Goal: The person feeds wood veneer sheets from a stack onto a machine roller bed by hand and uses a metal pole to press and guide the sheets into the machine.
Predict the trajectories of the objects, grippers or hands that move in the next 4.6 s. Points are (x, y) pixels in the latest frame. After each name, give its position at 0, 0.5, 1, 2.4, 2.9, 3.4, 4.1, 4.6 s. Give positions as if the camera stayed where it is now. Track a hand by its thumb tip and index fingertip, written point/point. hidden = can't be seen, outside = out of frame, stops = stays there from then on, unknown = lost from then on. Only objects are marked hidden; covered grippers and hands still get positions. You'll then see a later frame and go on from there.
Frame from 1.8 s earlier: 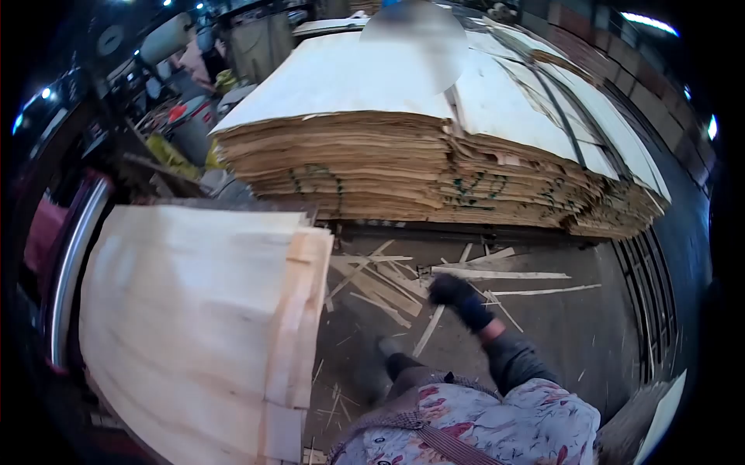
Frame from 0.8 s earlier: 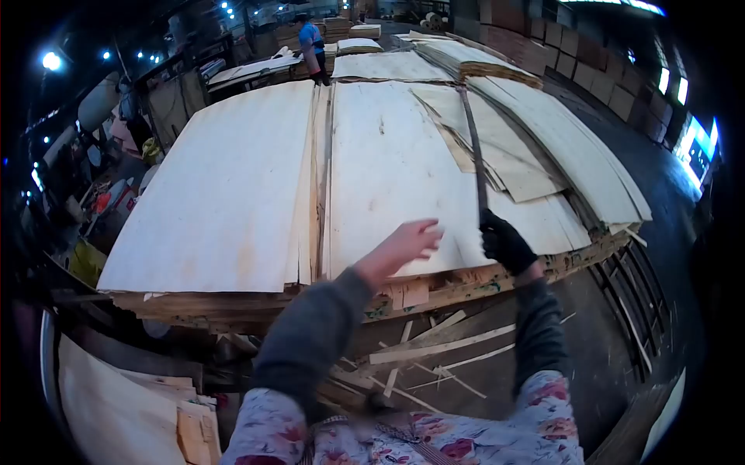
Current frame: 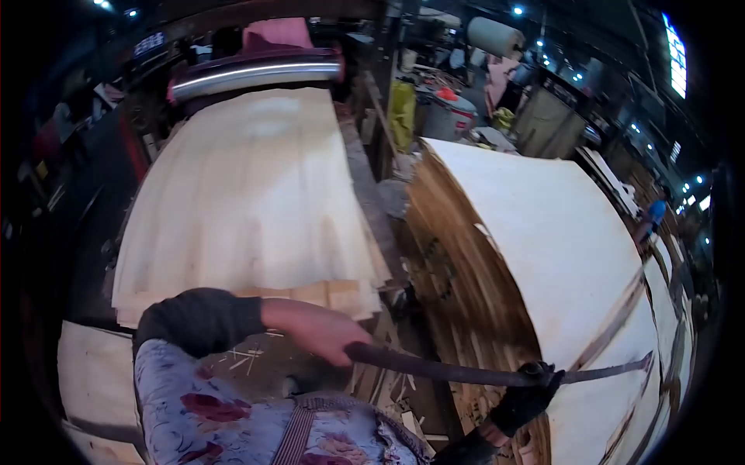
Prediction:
long dark metal pole: (506, 378) (262, 155) (180, 81) (239, 39) (237, 64) (207, 101) (433, 232) (511, 356)
left hand: (348, 369)/(356, 358) (176, 363)/(175, 348) (164, 228)/(168, 223) (222, 85)/(222, 86) (223, 152)/(220, 152) (215, 274)/(210, 267) (286, 323)/(302, 301) (323, 382)/(346, 363)
right hand: (562, 376)/(555, 369) (188, 237)/(201, 211) (183, 86)/(180, 87) (250, 119)/(243, 122) (236, 117)/(236, 113) (191, 167)/(192, 170) (391, 258)/(391, 254) (448, 358)/(449, 359)

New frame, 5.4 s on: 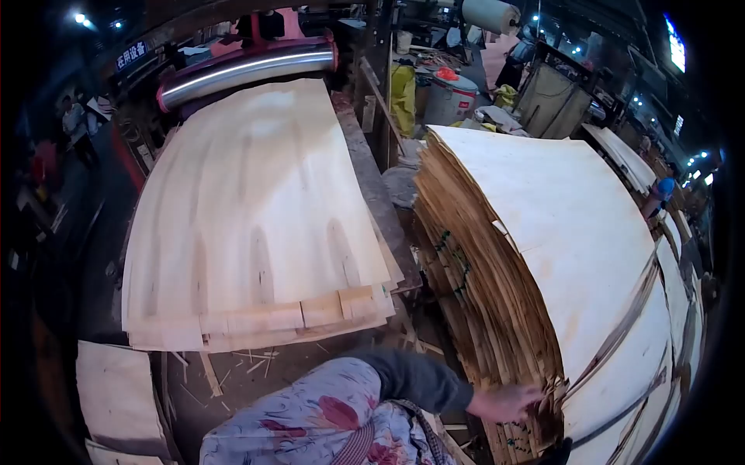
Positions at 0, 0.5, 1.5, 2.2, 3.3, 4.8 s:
long dark metal pole: (623, 413) (604, 436) stops
pale veneer sheet with a long split: (559, 215) (559, 215) (588, 232) (537, 255) (450, 294) (375, 340)
left hand: (527, 418)/(545, 398) (555, 328)/(571, 326) (597, 295)/(615, 290) (504, 342)/(530, 339) (314, 201)/(318, 192) (166, 326)/(182, 316)
right hand: (563, 426)/(567, 419) outside (628, 354)/(623, 340) (545, 404)/(556, 390) outside outside

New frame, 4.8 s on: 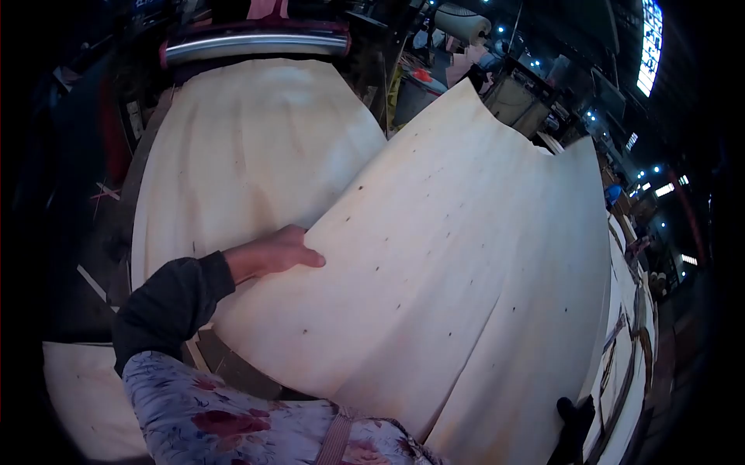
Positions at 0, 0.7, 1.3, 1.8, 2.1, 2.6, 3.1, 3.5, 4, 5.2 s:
pale veneer sheet with a long split: (448, 273) (335, 247) (249, 139) (251, 160) (258, 191) (190, 144) (161, 85) (190, 66) (230, 101) hidden
pale wood veneer sheet: hidden hidden hidden hidden hidden hidden (197, 205) (197, 205) (197, 205) (171, 128)
left hand: (323, 263)/(326, 254) (160, 304)/(164, 280) (112, 227)/(114, 226) (103, 238)/(104, 233) (97, 242)/(102, 231) (63, 193)/(76, 176) (51, 139)/(63, 129) (86, 114)/(99, 109) (115, 172)/(119, 172) (97, 126)/(104, 115)
right hand: (568, 407)/(580, 388) (522, 304)/(528, 286) (406, 200)/(415, 194) (464, 213)/(453, 208) (335, 298)/(317, 305) (329, 289)/(285, 296) (309, 157)/(326, 125) (294, 101)/(293, 89) (263, 141)/(265, 136) (267, 194)/(273, 192)

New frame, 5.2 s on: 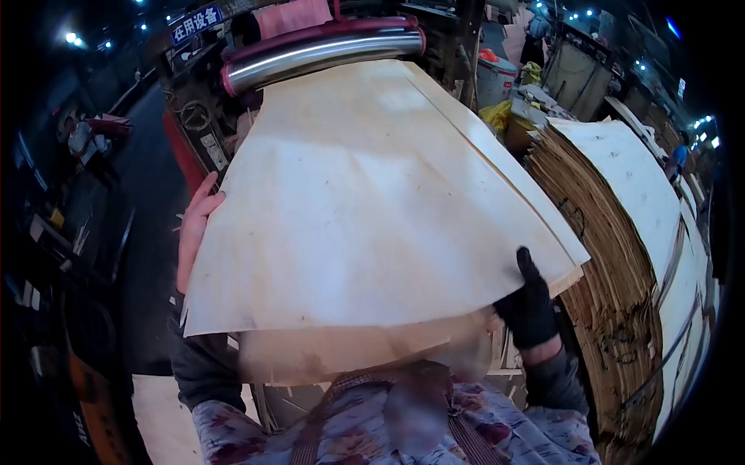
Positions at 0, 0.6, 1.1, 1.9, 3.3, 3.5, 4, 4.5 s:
pale wood veneer sheet: (361, 192) (343, 104) (341, 75) hidden hidden hidden hidden hidden
cracked pale veneer sheet: (349, 351) (362, 229) (362, 198) (328, 191) hidden hidden hidden hidden
pale veneer sheet with notched edge: hidden hidden hidden hidden (364, 172) (362, 174) (369, 123) (365, 110)
knotty yellow-streaked veneer sheet: hidden hidden hidden hidden (369, 328) (369, 328) (369, 328) (386, 241)
left hand: (219, 193)/(218, 174) (259, 264)/(255, 255) (246, 257)/(247, 240) (256, 270)/(256, 248) (229, 222)/(240, 200) (233, 225)/(247, 205) (262, 285)/(255, 275) (283, 309)/(260, 299)
right hand: (512, 264)/(501, 254) (397, 107)/(395, 104) (461, 222)/(468, 195) (393, 145)/(384, 137) (506, 280)/(475, 303) (518, 232)/(501, 225) (506, 138)/(492, 128) (428, 156)/(431, 148)

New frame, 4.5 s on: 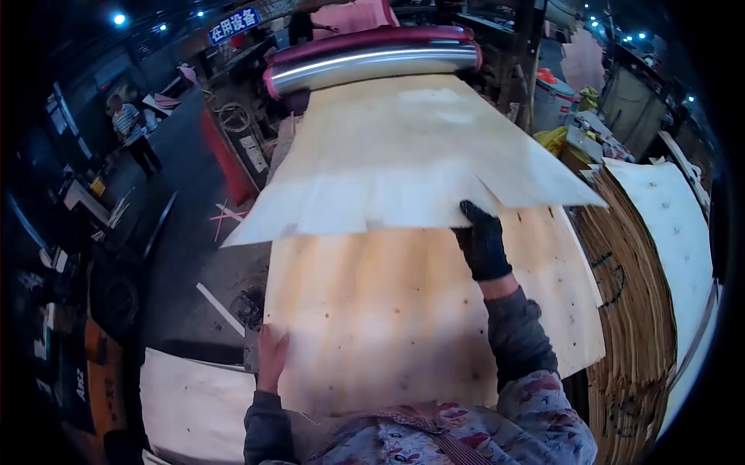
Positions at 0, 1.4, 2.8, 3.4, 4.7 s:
knotty yellow-streaked veneer sheet: (396, 302) (407, 285) hidden hidden hidden
left hand: (285, 340)/(265, 326) (245, 332)/(249, 309) unknown
right hand: (458, 215)/(464, 205) (487, 386)/(476, 394) unknown

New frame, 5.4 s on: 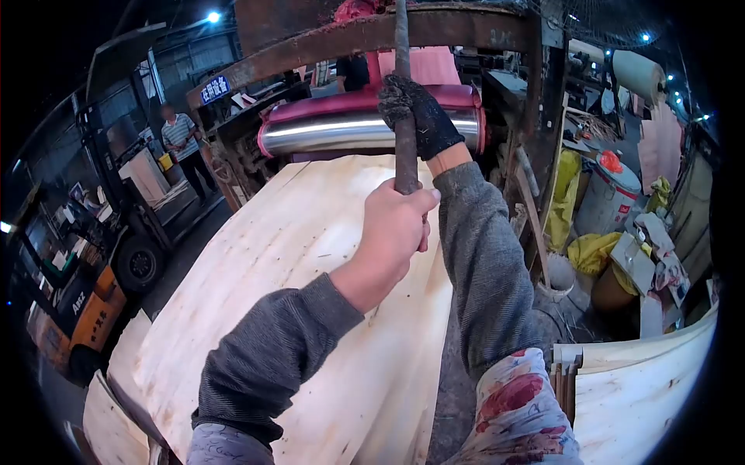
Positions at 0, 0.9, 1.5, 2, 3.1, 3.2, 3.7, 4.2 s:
long dark metal pole: (403, 76) (388, 57) (420, 114) (377, 129) (445, 85) (448, 85) (478, 119) (323, 153)
left hand: (436, 191)/(425, 195) (397, 175)/(384, 175) (443, 243)/(429, 234) (399, 298)/(386, 289) (481, 188)/(470, 192) (483, 193)/(472, 195) (491, 253)/(474, 244) (379, 369)/(367, 354)
right hand: (399, 79)/(395, 88) (370, 63)/(369, 68) (405, 120)/(401, 130) (368, 177)/(365, 172) (426, 106)/(423, 111) (427, 108)/(424, 113) (447, 126)/(446, 136) (322, 237)/(322, 212)

